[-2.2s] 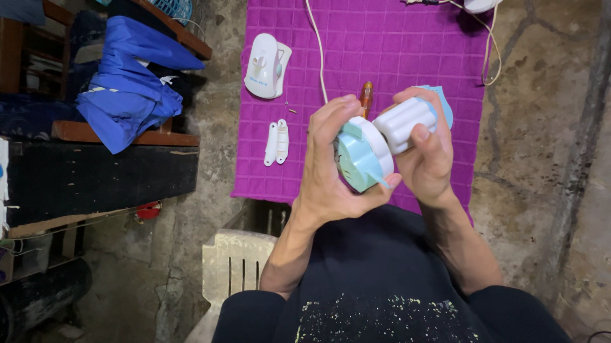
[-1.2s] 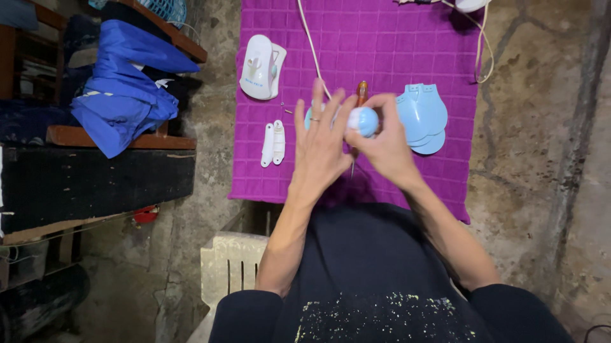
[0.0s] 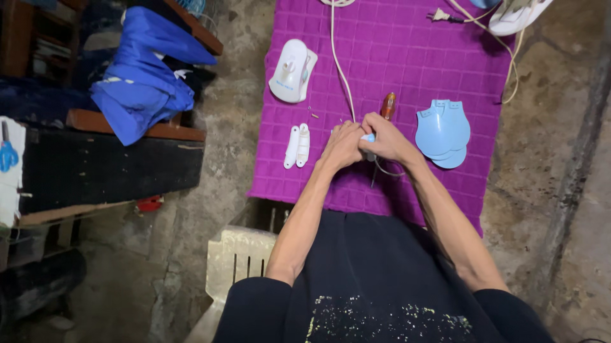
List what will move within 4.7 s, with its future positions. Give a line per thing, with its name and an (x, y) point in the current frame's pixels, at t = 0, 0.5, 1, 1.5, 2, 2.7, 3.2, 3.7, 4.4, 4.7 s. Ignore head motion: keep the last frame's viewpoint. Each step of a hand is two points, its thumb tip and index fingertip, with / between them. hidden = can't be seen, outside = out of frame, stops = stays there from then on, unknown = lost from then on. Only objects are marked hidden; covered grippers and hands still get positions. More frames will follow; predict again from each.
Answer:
left hand: (364, 153)/(365, 136) (363, 150)/(361, 130) (364, 151)/(360, 140) (362, 151)/(361, 136) (366, 150)/(358, 140) (365, 149)/(363, 134) (367, 150)/(361, 138) (367, 150)/(363, 136) (373, 137)/(364, 128) (371, 136)/(365, 127)
right hand: (361, 143)/(374, 133) (359, 115)/(366, 123) (367, 107)/(369, 127) (364, 108)/(368, 125) (365, 108)/(368, 122) (362, 114)/(368, 129) (366, 110)/(369, 125) (359, 122)/(366, 123) (367, 132)/(372, 117) (369, 135)/(369, 119)

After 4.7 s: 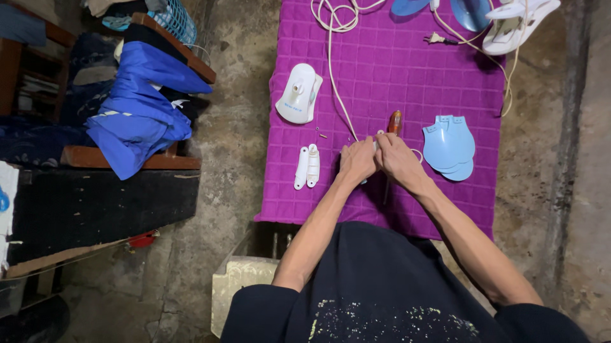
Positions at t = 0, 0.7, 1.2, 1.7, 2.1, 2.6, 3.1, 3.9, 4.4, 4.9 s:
white and blue fan motor with cord: (373, 155) (370, 159) (372, 157) (366, 169) (367, 160) (373, 156) (398, 149) (373, 164) (353, 162) (355, 158)
small dark-handled screwdriver: (417, 157) (417, 157) (417, 157) (417, 157) (417, 157) (417, 157) (417, 157) (417, 157) (404, 169) (401, 152)
left hand: (377, 153)/(370, 145) (380, 163)/(367, 150) (387, 160)/(372, 144) (360, 149)/(382, 156) (366, 142)/(381, 145) (389, 156)/(379, 131) (413, 163)/(391, 115) (388, 163)/(382, 141) (368, 153)/(356, 135) (369, 149)/(353, 137)
right hand: (378, 152)/(377, 137) (380, 162)/(381, 160) (396, 143)/(394, 151) (405, 156)/(405, 160) (406, 150)/(402, 151) (412, 153)/(410, 152) (396, 160)/(402, 127) (410, 137)/(407, 120) (404, 172)/(405, 158) (395, 157)/(392, 146)

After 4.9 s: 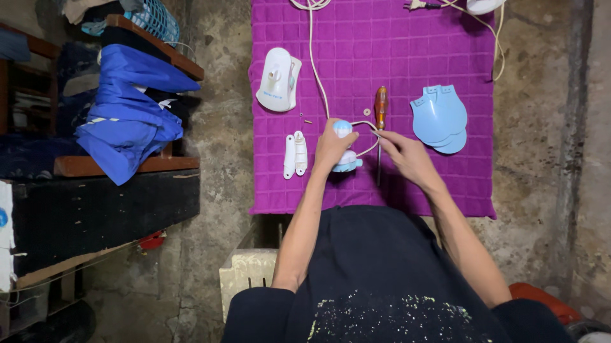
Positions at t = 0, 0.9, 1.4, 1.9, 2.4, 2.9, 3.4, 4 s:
white and blue fan motor with cord: (344, 146) (342, 140) (341, 138) (343, 140) (343, 125) (372, 121) (385, 116) (387, 121)
small dark-handled screwdriver: (380, 135) (355, 128) (352, 125) (352, 124) (388, 134) (419, 119) (429, 122) (447, 131)
left hand: (357, 135)/(341, 124) (354, 131)/(338, 121) (351, 131)/(339, 120) (351, 124)/(338, 120) (333, 98)/(347, 92) (366, 121)/(336, 68) (400, 162)/(337, 70) (408, 172)/(372, 102)
right hand: (381, 141)/(378, 130) (354, 128)/(349, 120) (354, 128)/(350, 119) (353, 116)/(345, 115) (371, 139)/(382, 140) (402, 135)/(378, 109) (435, 142)/(389, 109) (438, 166)/(399, 109)

